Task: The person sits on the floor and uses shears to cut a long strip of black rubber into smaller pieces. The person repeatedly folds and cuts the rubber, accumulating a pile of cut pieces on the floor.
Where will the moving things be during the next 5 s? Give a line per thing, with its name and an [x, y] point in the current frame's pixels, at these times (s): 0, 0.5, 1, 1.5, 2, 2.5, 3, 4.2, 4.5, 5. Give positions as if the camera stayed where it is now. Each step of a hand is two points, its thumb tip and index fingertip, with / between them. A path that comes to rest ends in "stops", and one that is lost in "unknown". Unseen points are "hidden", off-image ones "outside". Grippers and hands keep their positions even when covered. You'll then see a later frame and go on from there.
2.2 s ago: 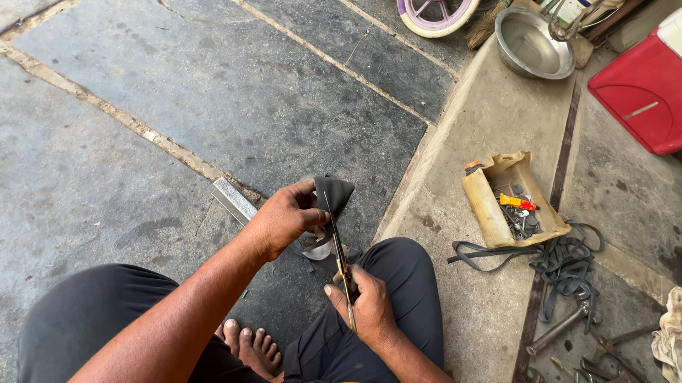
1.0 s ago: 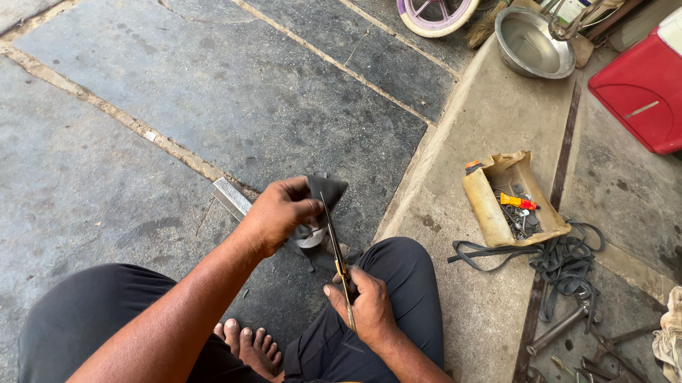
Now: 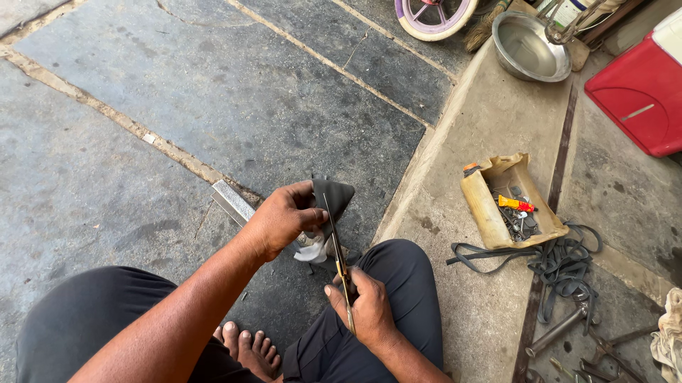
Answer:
left hand: [325, 215]/[332, 195] [323, 214]/[330, 194] [329, 226]/[334, 193] [323, 207]/[331, 198] [321, 206]/[328, 196] [318, 203]/[325, 191] [322, 216]/[328, 190] stops

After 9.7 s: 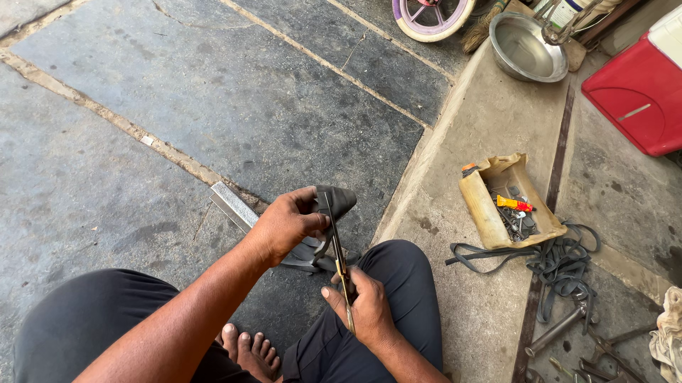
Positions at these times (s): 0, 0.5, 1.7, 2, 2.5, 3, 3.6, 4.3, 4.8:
left hand: [327, 223]/[334, 204] [325, 217]/[331, 200] [328, 221]/[324, 212] [329, 220]/[326, 213] [325, 219]/[321, 206] [326, 216]/[324, 215] [319, 210]/[317, 211] [313, 209]/[312, 209] [322, 220]/[322, 187]

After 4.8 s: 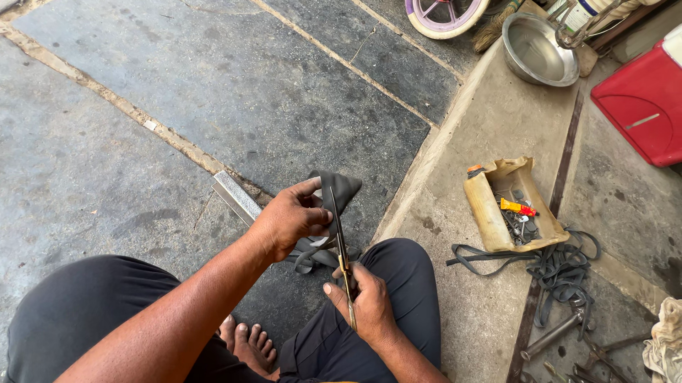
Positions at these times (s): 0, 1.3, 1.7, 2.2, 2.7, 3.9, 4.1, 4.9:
long black rubber strip: [338, 196] [331, 194] [328, 194] [324, 189] [330, 191] [331, 192] stops
left hand: [329, 215]/[331, 182] [327, 209]/[332, 189] [322, 204]/[329, 196] [319, 198]/[326, 184] [325, 210]/[331, 190] [324, 205]/[330, 185] [329, 213]/[331, 191] [329, 214]/[337, 191]

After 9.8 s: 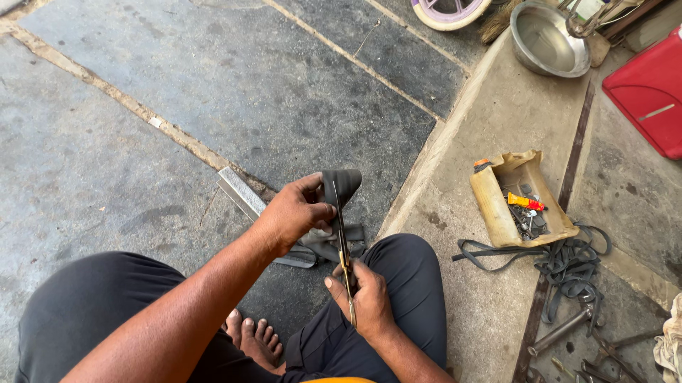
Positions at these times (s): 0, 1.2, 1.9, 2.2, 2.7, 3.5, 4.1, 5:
long black rubber strip: [340, 190] [336, 183] [334, 178] [338, 177] [332, 176] [335, 181] stops
left hand: [334, 212]/[340, 184] [326, 203]/[333, 175] [325, 200]/[331, 172] [333, 206]/[335, 177] [329, 204]/[336, 180] [330, 201]/[326, 191] [326, 185]/[327, 191] [325, 186]/[323, 196]

